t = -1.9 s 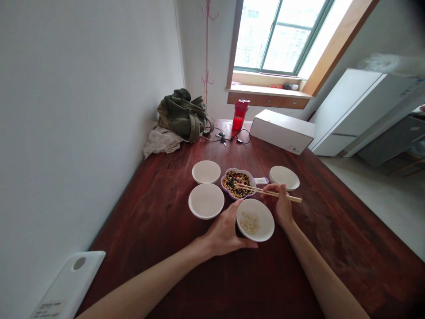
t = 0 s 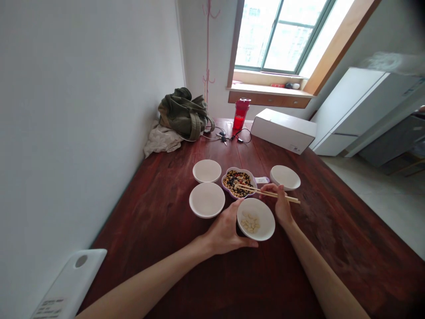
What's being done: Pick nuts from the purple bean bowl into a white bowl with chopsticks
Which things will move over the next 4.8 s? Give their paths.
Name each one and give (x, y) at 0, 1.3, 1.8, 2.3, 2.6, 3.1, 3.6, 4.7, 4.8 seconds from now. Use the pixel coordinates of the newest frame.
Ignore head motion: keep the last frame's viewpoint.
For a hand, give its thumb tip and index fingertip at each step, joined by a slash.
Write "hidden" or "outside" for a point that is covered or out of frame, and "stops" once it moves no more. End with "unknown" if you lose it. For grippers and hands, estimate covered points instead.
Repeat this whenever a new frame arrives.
wooden chopsticks: (268, 193) (279, 198) (277, 198) (268, 193) (266, 193) (267, 193) (267, 193) (276, 198) (276, 198)
right hand: (280, 184)/(263, 191) (293, 182)/(281, 197) (292, 182)/(281, 198) (283, 182)/(267, 193) (279, 183)/(264, 192) (278, 184)/(263, 192) (278, 185)/(263, 193) (294, 181)/(281, 198) (295, 181)/(280, 197)

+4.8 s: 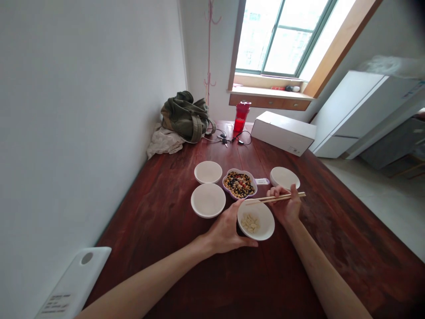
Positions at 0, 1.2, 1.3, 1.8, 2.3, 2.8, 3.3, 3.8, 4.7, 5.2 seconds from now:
wooden chopsticks: (276, 198) (262, 195) (262, 195) (268, 193) (267, 196) (269, 194) (267, 194) (265, 193) (277, 201) (274, 192)
right hand: (294, 182)/(280, 198) (269, 188)/(257, 194) (269, 187)/(257, 194) (282, 184)/(267, 193) (282, 187)/(263, 195) (290, 186)/(266, 194) (283, 184)/(263, 193) (278, 185)/(261, 194) (295, 183)/(282, 201) (293, 184)/(272, 191)

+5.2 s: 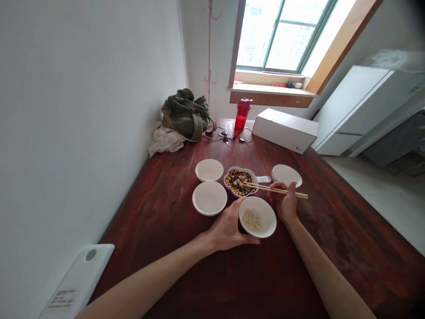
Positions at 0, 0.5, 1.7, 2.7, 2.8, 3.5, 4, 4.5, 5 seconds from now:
wooden chopsticks: (276, 190) (272, 192) (277, 193) (269, 190) (267, 193) (269, 193) (271, 191) stops
right hand: (295, 182)/(274, 189) (285, 184)/(267, 191) (298, 181)/(281, 193) (283, 183)/(266, 188) (278, 186)/(263, 190) (276, 186)/(263, 191) (282, 183)/(266, 189) (292, 181)/(277, 191) (291, 182)/(272, 189)

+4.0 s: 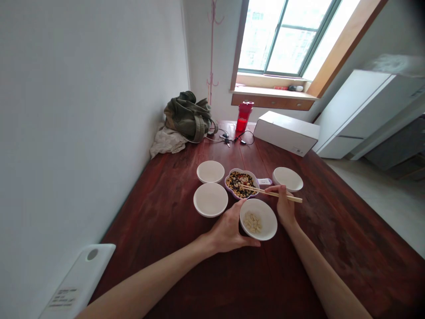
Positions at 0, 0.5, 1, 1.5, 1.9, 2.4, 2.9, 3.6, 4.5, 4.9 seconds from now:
wooden chopsticks: (272, 193) (275, 194) (275, 193) (267, 193) (267, 193) (276, 193) (279, 199) (275, 193) (272, 195) (276, 194)
right hand: (283, 186)/(267, 191) (293, 183)/(277, 194) (292, 185)/(272, 191) (281, 185)/(263, 191) (277, 187)/(263, 191) (293, 184)/(276, 193) (298, 184)/(283, 199) (298, 184)/(274, 193) (287, 185)/(268, 194) (295, 184)/(277, 193)

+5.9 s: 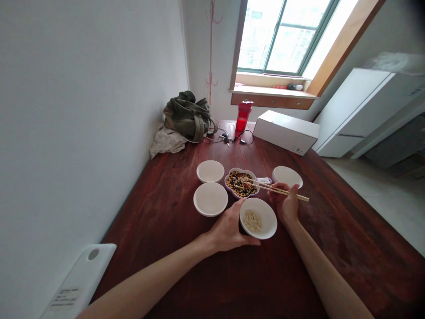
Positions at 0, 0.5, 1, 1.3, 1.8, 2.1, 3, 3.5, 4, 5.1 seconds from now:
wooden chopsticks: (277, 190) (274, 190) (268, 191) (270, 191) stops
right hand: (298, 184)/(275, 188) (287, 186)/(269, 187) (275, 187)/(263, 190) (281, 186)/(266, 189) (285, 185)/(267, 189) (286, 185)/(267, 190) (282, 185)/(265, 190) (285, 185)/(266, 190) (289, 184)/(269, 189) (284, 182)/(268, 189)

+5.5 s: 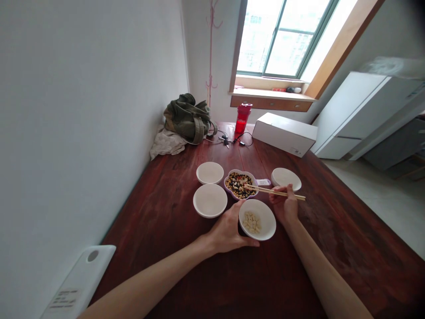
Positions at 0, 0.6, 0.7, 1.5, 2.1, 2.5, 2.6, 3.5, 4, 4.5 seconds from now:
right hand: (289, 183)/(278, 192) (297, 183)/(283, 194) (296, 184)/(279, 192) (284, 186)/(267, 192) (285, 186)/(267, 192) (285, 187)/(267, 193) (284, 187)/(267, 193) (282, 188)/(265, 192) (280, 188)/(264, 193) (285, 186)/(267, 192)

